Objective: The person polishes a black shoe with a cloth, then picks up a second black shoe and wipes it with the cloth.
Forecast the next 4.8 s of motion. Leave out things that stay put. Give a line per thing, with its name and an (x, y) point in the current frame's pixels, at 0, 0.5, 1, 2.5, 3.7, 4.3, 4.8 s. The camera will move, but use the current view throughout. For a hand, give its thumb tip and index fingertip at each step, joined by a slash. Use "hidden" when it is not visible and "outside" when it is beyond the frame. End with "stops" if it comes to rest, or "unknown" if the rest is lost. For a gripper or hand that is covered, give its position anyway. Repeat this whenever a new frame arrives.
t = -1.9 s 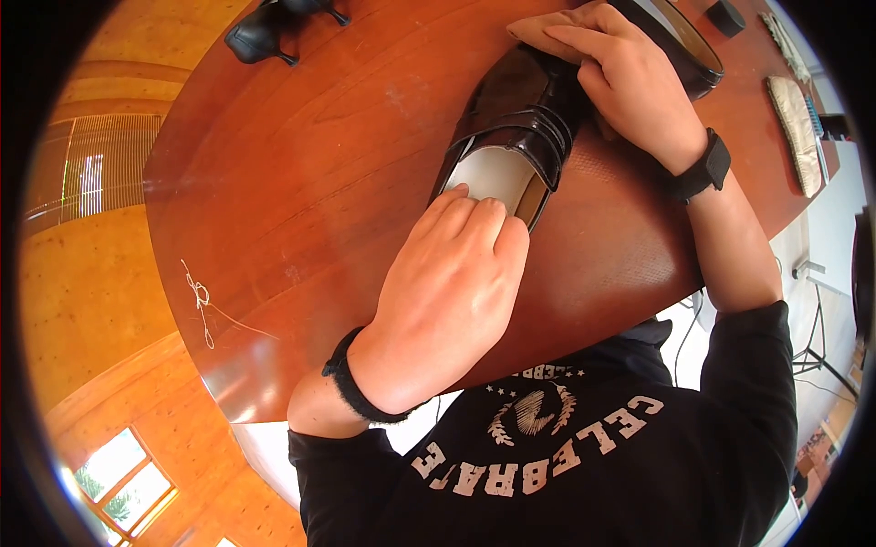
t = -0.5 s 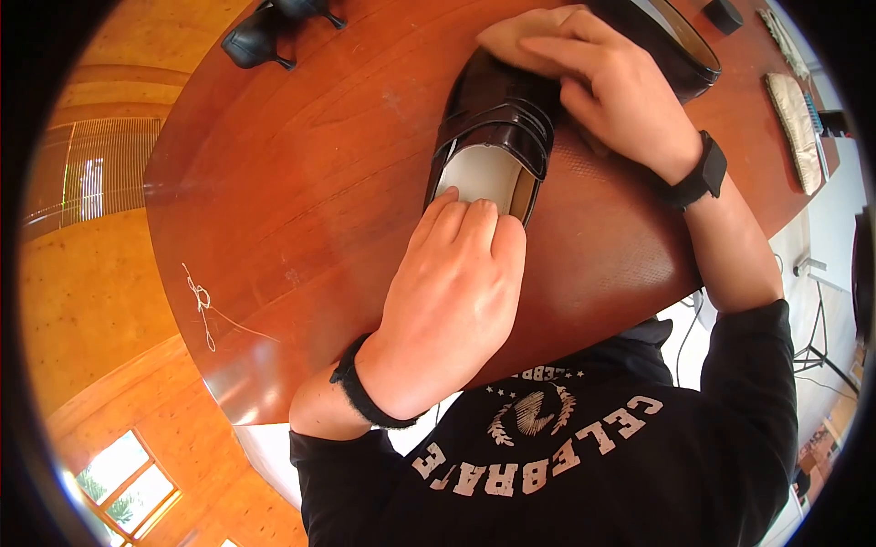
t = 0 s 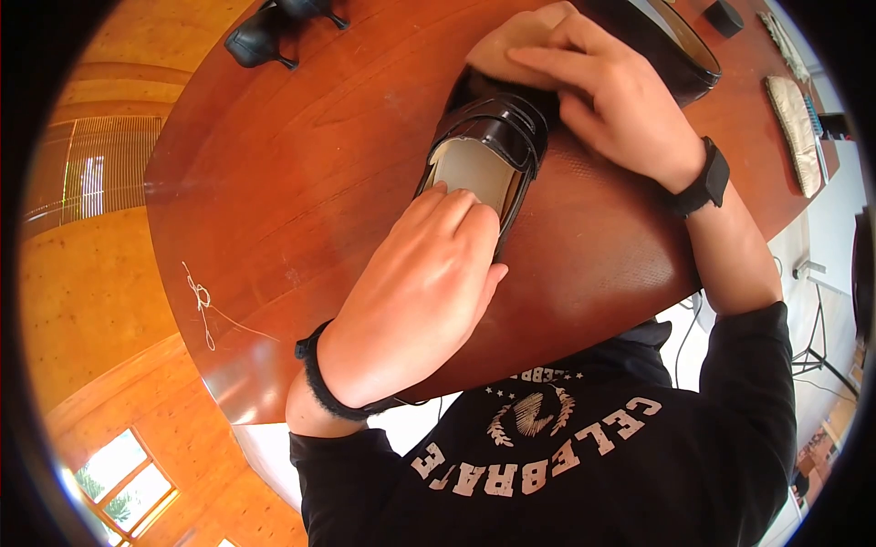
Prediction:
black leather loafer: (486, 138) (484, 137) (497, 135) (495, 117) (508, 125) stops
tan polishing cloth: (512, 48) (519, 43) (538, 36) (549, 28) (553, 30) (522, 38) (521, 37)
left hand: (485, 271)/(484, 237) (472, 264)/(465, 237) (493, 271)/(497, 231) (496, 246)/(487, 217) (502, 256)/(509, 218) stops
right hand: (573, 91)/(523, 58) (575, 77)/(521, 29) (577, 69)/(545, 30) (584, 61)/(533, 5) (595, 55)/(562, 24) (578, 78)/(537, 56) (579, 67)/(535, 46)

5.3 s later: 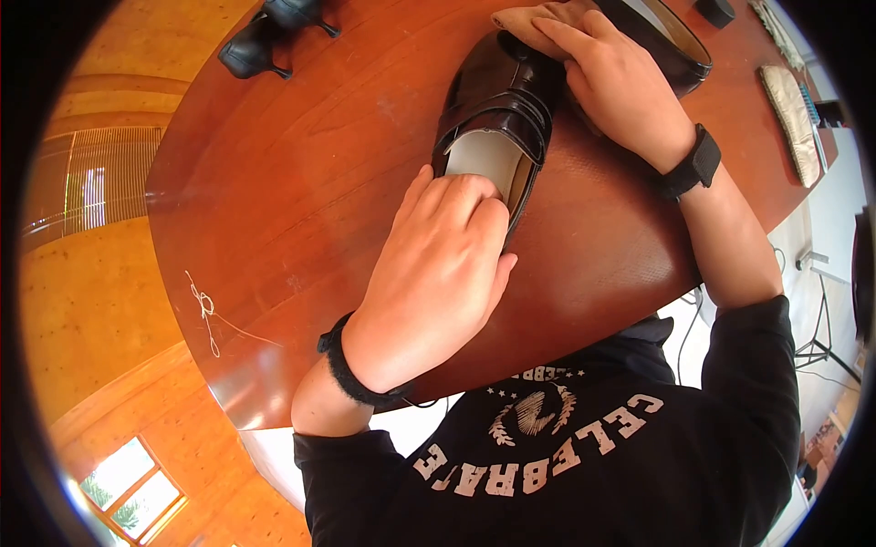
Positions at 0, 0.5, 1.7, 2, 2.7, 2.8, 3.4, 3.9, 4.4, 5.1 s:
tan polishing cloth: (534, 29) (528, 43) (548, 33) (528, 42) (524, 37) (533, 35) (518, 37) (508, 47) (525, 32) (516, 39)
left hand: (493, 256)/(499, 223) (493, 256)/(499, 223) (479, 249)/(472, 217) (491, 245)/(488, 214) (494, 248)/(491, 213) (494, 249)/(490, 214) (488, 262)/(488, 240) (484, 263)/(488, 238) (479, 267)/(489, 236) (485, 262)/(490, 238)
right hand: (581, 57)/(544, 22) (567, 77)/(533, 38) (575, 54)/(543, 23) (563, 69)/(530, 38) (554, 68)/(533, 42) (559, 61)/(539, 36) (556, 68)/(524, 48) (552, 77)/(513, 57) (555, 61)/(531, 36) (556, 70)/(530, 48)

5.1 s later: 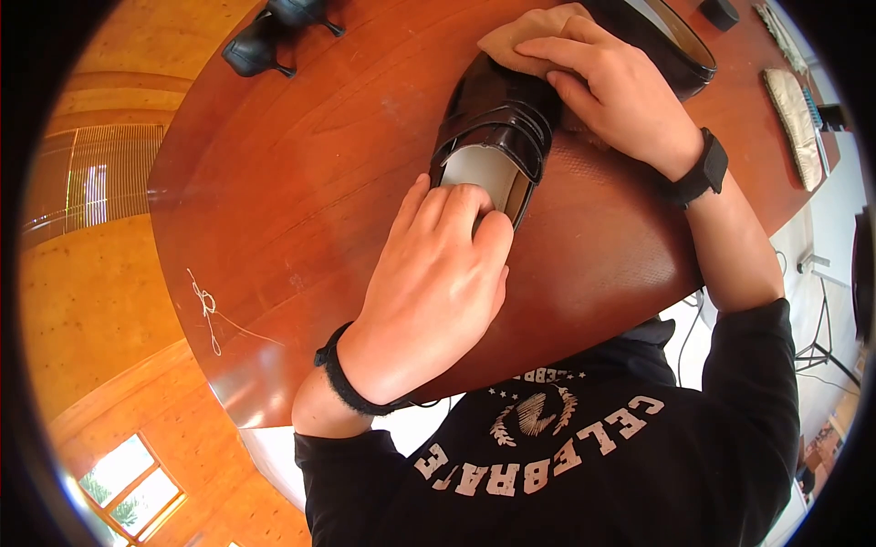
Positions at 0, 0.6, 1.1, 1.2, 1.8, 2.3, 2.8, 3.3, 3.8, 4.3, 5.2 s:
tan polishing cloth: (520, 41) (534, 34) (539, 37) (542, 41) (522, 48) (516, 57) (560, 48) (525, 58) (533, 61) (549, 95) (563, 61)
right hand: (560, 73)/(534, 50) (570, 66)/(545, 34) (573, 66)/(559, 38) (577, 71)/(563, 45) (562, 78)/(542, 46) (557, 89)/(535, 59) (580, 70)/(578, 53) (561, 85)/(544, 61) (566, 89)/(550, 57) (582, 120)/(572, 99) (578, 70)/(568, 60)

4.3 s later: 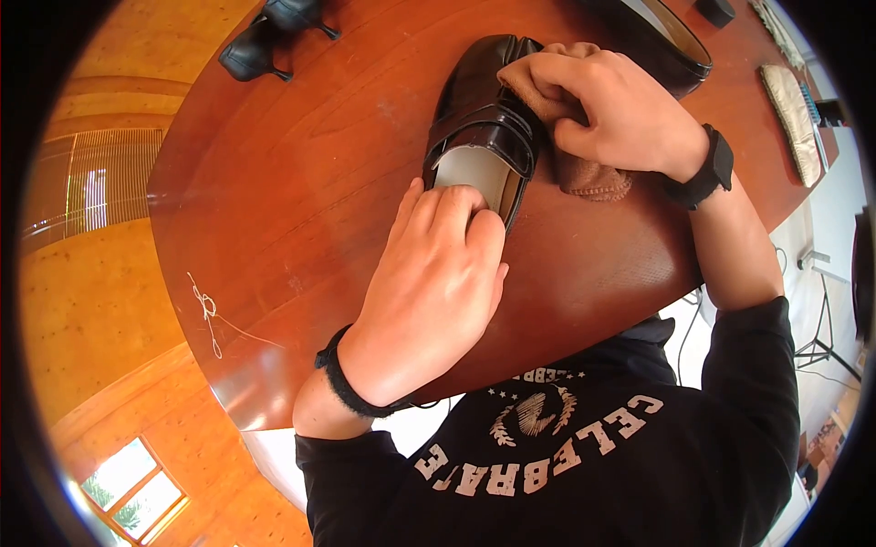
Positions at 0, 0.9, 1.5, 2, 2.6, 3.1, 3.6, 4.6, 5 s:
black leather loafer: (482, 142) (481, 141) (493, 144) (493, 145) (494, 144) (492, 144) (493, 143) (503, 153) (503, 152)
tan polishing cloth: (543, 96) (557, 61) (546, 35) (540, 41) (483, 61) (493, 42) (495, 34) (472, 72) (516, 31)
left hand: (484, 266)/(486, 233) (483, 267)/(484, 234) (477, 273)/(485, 247) (476, 272)/(482, 250) (477, 269)/(484, 246) (483, 266)/(487, 242) (479, 269)/(486, 245) (489, 280)/(495, 255) (485, 278)/(493, 254)
right hand: (577, 119)/(566, 99) (572, 70)/(562, 60) (573, 50)/(553, 21) (568, 65)/(536, 30) (560, 89)/(490, 69) (550, 82)/(503, 51) (534, 85)/(508, 43) (526, 135)/(493, 88) (550, 61)/(531, 35)

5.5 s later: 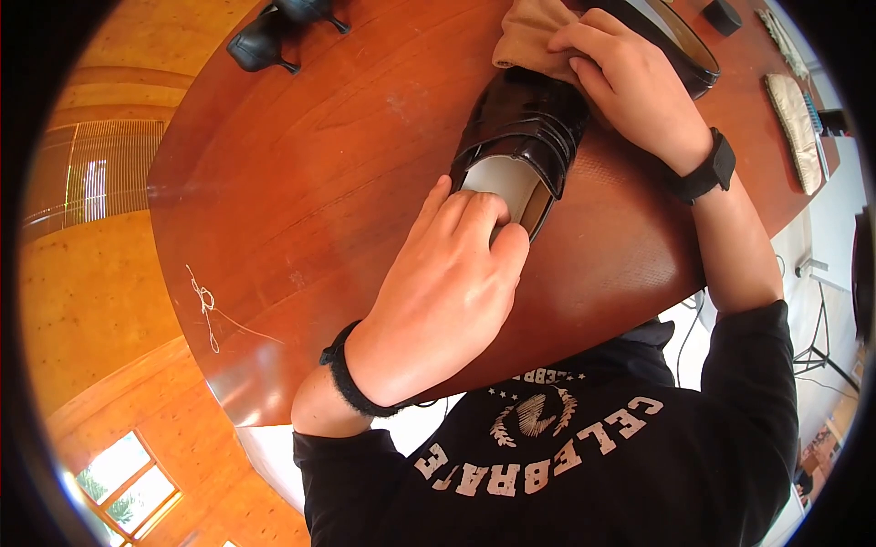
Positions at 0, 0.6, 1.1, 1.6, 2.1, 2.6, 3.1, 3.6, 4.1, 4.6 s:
black leather loafer: (512, 152) (502, 172) stops
tan polishing cloth: (538, 38) (528, 49) (536, 44) (566, 28) (564, 24) (546, 37) (525, 46) stops
left hand: (494, 276)/(501, 250) (509, 289)/(508, 251) (424, 471)/(376, 446) (508, 438)/(465, 418) (558, 402)/(528, 389) (516, 491)/(493, 483) (416, 467)/(401, 455) (420, 207)/(409, 179) (451, 214)/(443, 190) (497, 286)/(501, 237)
right hand: (576, 60)/(561, 44) (575, 76)/(561, 61) (586, 74)/(564, 60) (615, 55)/(597, 50) (610, 55)/(594, 53) (591, 66)/(575, 60) (572, 75)/(555, 62) (568, 78)/(557, 65) stops

